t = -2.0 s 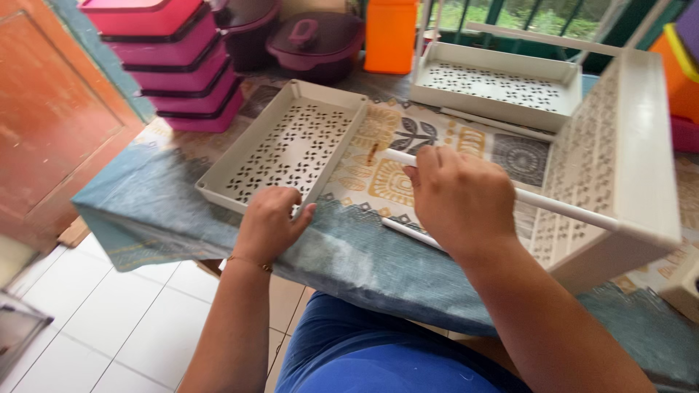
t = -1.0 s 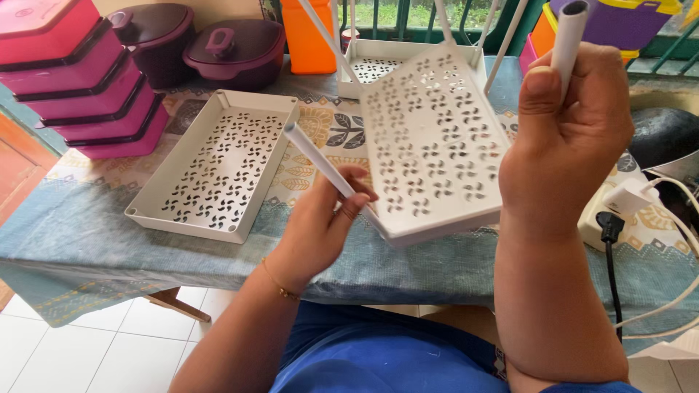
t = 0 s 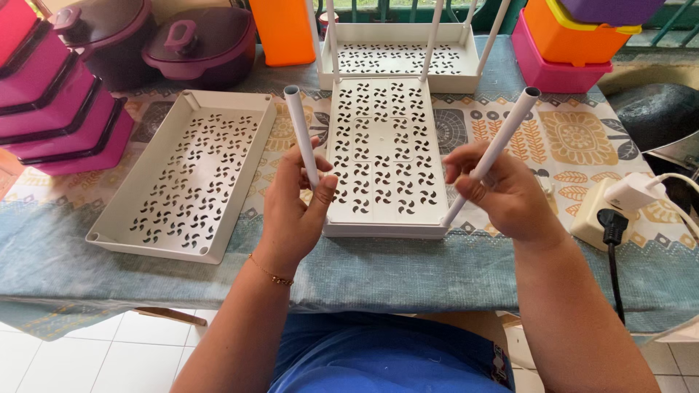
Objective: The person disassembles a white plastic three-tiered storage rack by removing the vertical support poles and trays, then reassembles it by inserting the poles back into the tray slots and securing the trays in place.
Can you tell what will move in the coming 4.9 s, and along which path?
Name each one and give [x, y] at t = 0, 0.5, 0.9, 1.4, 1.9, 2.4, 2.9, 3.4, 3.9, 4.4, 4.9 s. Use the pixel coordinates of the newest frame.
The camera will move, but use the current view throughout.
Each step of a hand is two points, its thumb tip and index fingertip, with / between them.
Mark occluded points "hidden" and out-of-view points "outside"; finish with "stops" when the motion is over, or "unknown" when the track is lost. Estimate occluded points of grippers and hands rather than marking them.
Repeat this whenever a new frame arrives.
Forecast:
white perforated plastic tray: [383, 153] [388, 152] [374, 145] [372, 146] [370, 146] [372, 146] [370, 148] [370, 154] [355, 154] [325, 137] [307, 144]
white support pole: [488, 158] [493, 156] [464, 155] [471, 149] [466, 153] [475, 154] [472, 153] [465, 159] [538, 182] [518, 191] [467, 210]
white support pole: [307, 153] [305, 155] [282, 141] [282, 139] [282, 141] [288, 141] [286, 143] [287, 142] [328, 98] [293, 77] [336, 70]
white support pole: [332, 38] [339, 32] [341, 49] [340, 63] [336, 72] [339, 79] [340, 79] [341, 79] hidden hidden hidden
white support pole: [433, 38] [440, 31] [435, 50] [427, 63] [419, 70] [420, 77] [421, 77] [428, 77] [458, 82] [447, 89] [394, 107]
left hand: [334, 176]/[318, 144] [344, 183]/[325, 154] [388, 228]/[392, 207] [412, 231]/[413, 193] [408, 229]/[416, 191] [406, 229]/[417, 194] [406, 228]/[417, 193] [408, 232]/[417, 198] [353, 227]/[330, 203] [328, 188]/[322, 161] [316, 194]/[318, 178]
right hand: [460, 185]/[450, 165] [444, 221]/[432, 205] [427, 218]/[425, 209] [461, 188]/[437, 199] [472, 183]/[440, 187] [477, 157]/[460, 199] [465, 179]/[446, 179] [477, 177]/[444, 198] [555, 189]/[492, 213] [533, 189]/[519, 176] [401, 250]/[411, 230]

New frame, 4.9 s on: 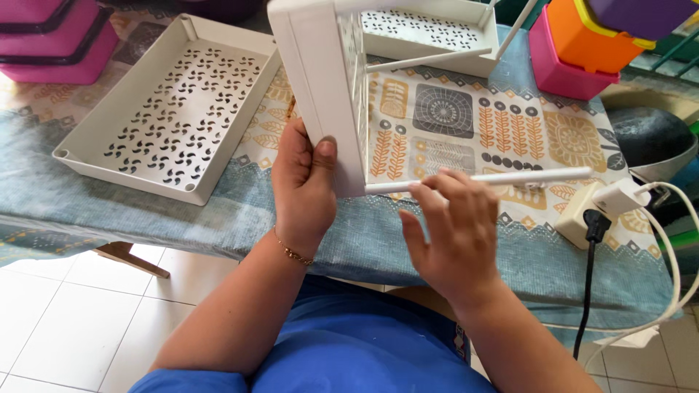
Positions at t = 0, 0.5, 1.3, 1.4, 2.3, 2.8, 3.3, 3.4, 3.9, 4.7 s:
white perforated plastic tray: [328, 82] [318, 102] [307, 97] [308, 99] [310, 99] [315, 59] outside outside outside outside
white support pole: [481, 180] [421, 207] [417, 191] [419, 193] [460, 122] [454, 43] outside outside outside [448, 35]
white support pole: [377, 3] [460, 82] hidden hidden [227, 62] hidden hidden hidden hidden hidden
white support pole: [429, 59] [428, 59] [427, 60] [425, 67] [412, 49] [471, 32] [572, 2] [565, 8] [517, 14] [454, 22]
left hand: [328, 139]/[332, 123] [282, 137]/[301, 142] [269, 135]/[287, 137] [270, 130]/[290, 136] [271, 152]/[285, 134] [293, 100]/[302, 73] outside outside outside outside
right hand: [405, 212]/[419, 192] [358, 202]/[362, 191] [362, 192]/[360, 177] [363, 194]/[371, 189] [369, 203]/[387, 170] [459, 74]/[427, 92] outside outside outside/[534, 32] [472, 90]/[461, 72]

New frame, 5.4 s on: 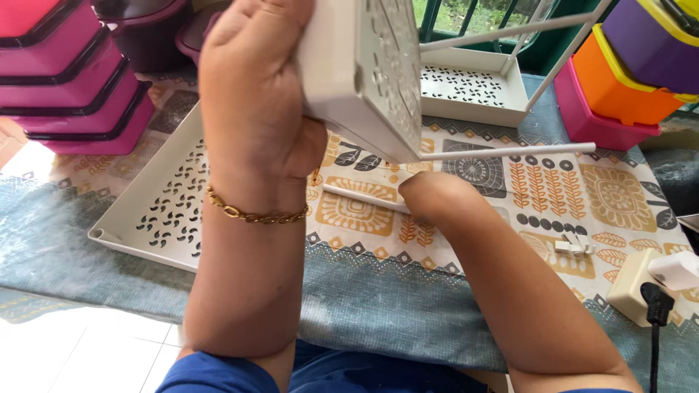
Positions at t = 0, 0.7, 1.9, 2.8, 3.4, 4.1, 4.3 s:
white perforated plastic tray: [366, 66] [550, 16] [452, 129] [547, 51] [505, 72] [325, 45] [317, 42]
white support pole: [388, 204] [409, 214] stops
white support pole: hidden hidden hidden outside outside [463, 197] [416, 181]
white support pole: [505, 33] hidden outside outside hidden hidden hidden
white support pole: [508, 151] [666, 46] [607, 151] outside outside hidden hidden
left hand: outside/[311, 5] [496, 83]/[514, 69] [459, 40]/[492, 50] [484, 89]/[518, 99] [435, 53]/[462, 78] outside outside/[203, 42]
right hand: [408, 218]/[411, 205] [579, 72]/outside [445, 156]/[521, 27] outside/[695, 177] outside [485, 205]/[482, 189] [434, 193]/[424, 179]

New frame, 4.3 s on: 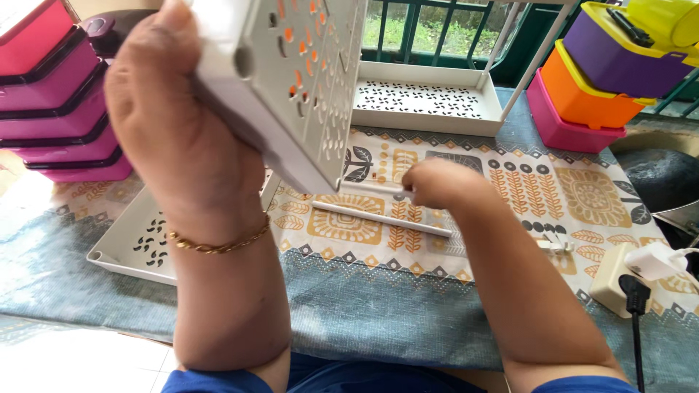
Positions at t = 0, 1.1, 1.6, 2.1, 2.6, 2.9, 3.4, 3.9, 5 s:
white perforated plastic tray: [295, 76] [476, 46] [450, 74] [361, 139] [368, 87] outside [415, 4] [407, 25] [403, 46]
white support pole: [399, 192] [417, 214] stops
white support pole: hidden hidden outside [606, 38] [647, 76] [642, 113] [608, 129] [579, 130] [526, 178]
white support pole: hidden outside [600, 27] outside outside outside hidden hidden hidden
left hand: [152, 25]/[200, 82] [410, 160]/[428, 161] [438, 159]/[417, 118] [397, 102]/[379, 50] [360, 130]/[369, 94] [404, 138]/[401, 105] [410, 144]/[406, 122] [403, 134]/[399, 108] [372, 62]/[386, 85]
right hand: [419, 203]/[409, 191] [459, 88]/[429, 82] [429, 121]/[409, 111] [388, 173]/[367, 119] [409, 161]/[411, 141] [452, 154]/[477, 81] [403, 143]/[441, 65] [426, 185]/[445, 146] [424, 144]/[431, 132]

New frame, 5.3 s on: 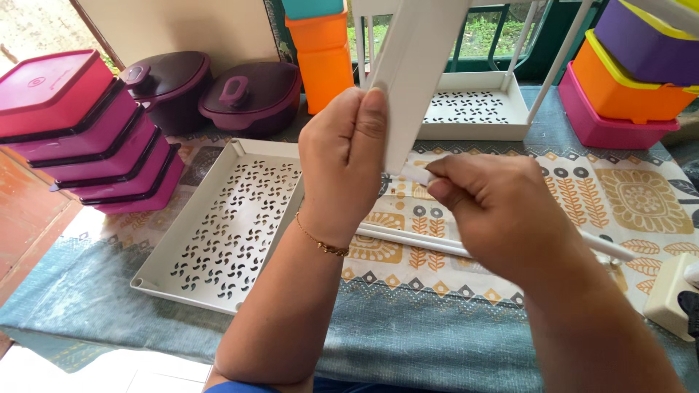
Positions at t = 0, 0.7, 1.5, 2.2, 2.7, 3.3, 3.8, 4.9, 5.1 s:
white perforated plastic tray: [413, 71] [351, 85] [340, 65] [151, 93] [216, 110] [281, 82] [371, 54] [262, 60] [270, 65]
white support pole: [519, 213] [511, 229] [450, 227] [418, 206] [434, 189] [397, 222] [404, 223] stops
white support pole: [668, 13] [625, 25] [578, 38] hidden hidden hidden [611, 48] [412, 177] [406, 179]
left hand: [378, 92]/[378, 122] [331, 119]/[342, 147] [303, 109]/[307, 137] [26, 100]/[92, 137] [148, 98]/[191, 139] [238, 98]/[258, 134] [276, 165]/[263, 178] [244, 95]/[234, 164] [245, 95]/[243, 157]
right hand: [432, 182]/[429, 171] [413, 220]/[418, 200] [392, 207]/[388, 210] [386, 207]/[373, 222] [395, 192]/[400, 187] [374, 198]/[372, 188] [598, 81]/[612, 55] [390, 172]/[401, 143] [391, 181]/[397, 154]

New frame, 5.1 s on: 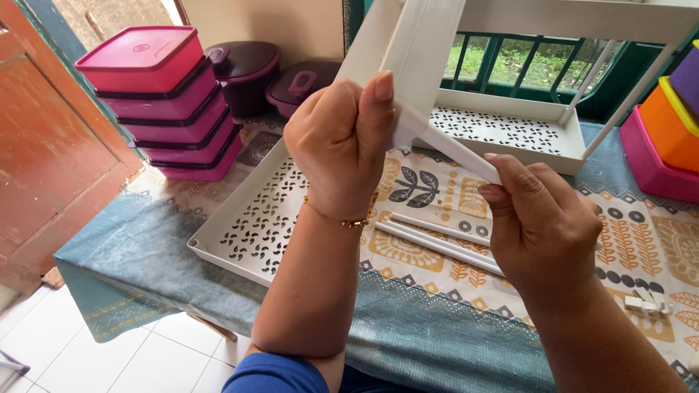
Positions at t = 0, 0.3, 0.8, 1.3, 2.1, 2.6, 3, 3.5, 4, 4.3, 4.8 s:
white perforated plastic tray: [406, 55] [416, 61] [402, 63] [376, 61] [384, 67] [367, 64] [330, 67] [309, 73] [315, 99] [322, 105] [352, 105]
white support pole: [497, 178] [473, 206] [460, 208] [453, 190] [439, 214] [428, 201] [429, 183] [459, 190] [473, 210] [465, 223] [440, 230]
left hand: [387, 75]/[359, 130] [385, 79]/[352, 133] [359, 73]/[335, 132] [338, 67]/[317, 128] [319, 67]/[299, 125] [300, 57]/[286, 117] [275, 59]/[272, 119] [242, 57]/[261, 114] [242, 69]/[273, 115] [248, 72]/[275, 112] [279, 68]/[293, 124]
right hand: [481, 178]/[492, 154] [478, 201]/[467, 190] [466, 211]/[447, 219] [456, 198]/[452, 188] [448, 211]/[434, 216] [447, 215]/[434, 221] [442, 200]/[443, 189] [489, 205]/[473, 218] [479, 213]/[485, 213] [478, 225]/[476, 227] [447, 263]/[448, 229]

